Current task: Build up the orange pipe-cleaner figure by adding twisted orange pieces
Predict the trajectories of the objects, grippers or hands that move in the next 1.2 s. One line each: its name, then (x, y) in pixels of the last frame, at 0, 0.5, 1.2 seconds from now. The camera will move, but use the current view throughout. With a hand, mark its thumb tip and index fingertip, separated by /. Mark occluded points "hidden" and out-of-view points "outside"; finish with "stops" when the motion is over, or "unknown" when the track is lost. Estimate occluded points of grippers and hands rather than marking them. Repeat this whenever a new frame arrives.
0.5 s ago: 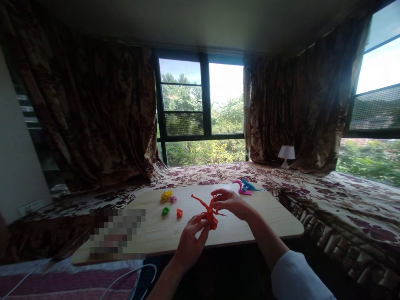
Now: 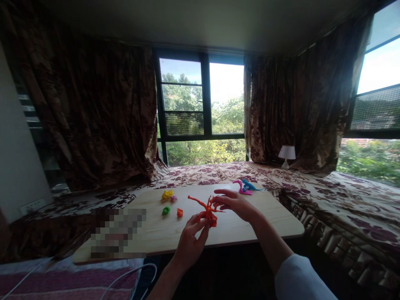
right hand: (220, 197)/(215, 193) (215, 215)/(212, 205) (212, 213)/(207, 206)

